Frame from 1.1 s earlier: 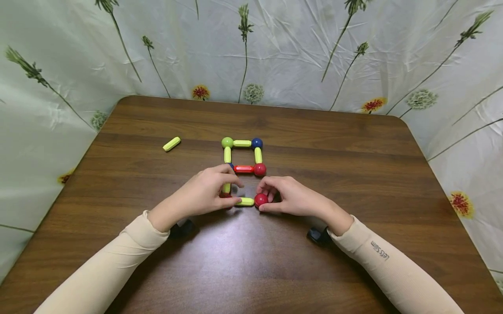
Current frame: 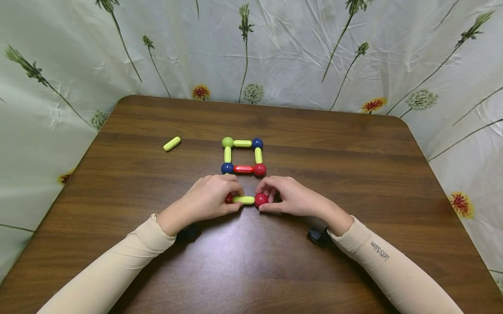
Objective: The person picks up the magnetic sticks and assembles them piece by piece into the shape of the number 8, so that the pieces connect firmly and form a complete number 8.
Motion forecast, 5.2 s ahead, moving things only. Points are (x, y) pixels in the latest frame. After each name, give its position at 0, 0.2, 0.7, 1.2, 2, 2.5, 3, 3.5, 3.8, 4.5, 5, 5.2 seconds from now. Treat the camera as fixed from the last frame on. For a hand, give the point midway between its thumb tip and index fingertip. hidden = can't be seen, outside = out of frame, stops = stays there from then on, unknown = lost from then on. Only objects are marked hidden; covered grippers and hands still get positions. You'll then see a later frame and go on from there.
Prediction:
yellow-green magnetic stick: (172, 143) (172, 143) (172, 143) (172, 143) (172, 143) (172, 143) (172, 143) (172, 143) (172, 143) (172, 143) (204, 149) (230, 168)
left hand: (238, 205) (238, 205) (236, 199) (228, 187) (226, 187) (226, 186) (227, 186) (221, 175) (193, 150) (171, 140) (202, 150) (226, 168)
right hand: (256, 202) (256, 202) (256, 203) (256, 204) (269, 152) (258, 143) stops

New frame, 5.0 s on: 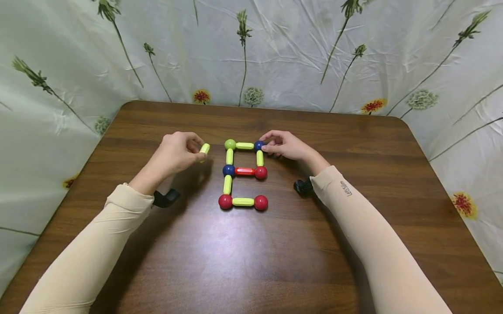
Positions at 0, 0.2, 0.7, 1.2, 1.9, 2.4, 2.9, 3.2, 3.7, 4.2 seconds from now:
yellow-green magnetic stick: (204, 152) (229, 170) (248, 182) (256, 185) (261, 186) stops
left hand: (202, 153) (225, 170) (246, 183) (253, 188) (259, 189) (253, 196) (256, 209) (256, 206) (256, 206) (254, 203)
right hand: (259, 144) (259, 144) (259, 144) (260, 144) (259, 145) (262, 145) (264, 184) (262, 190) stops

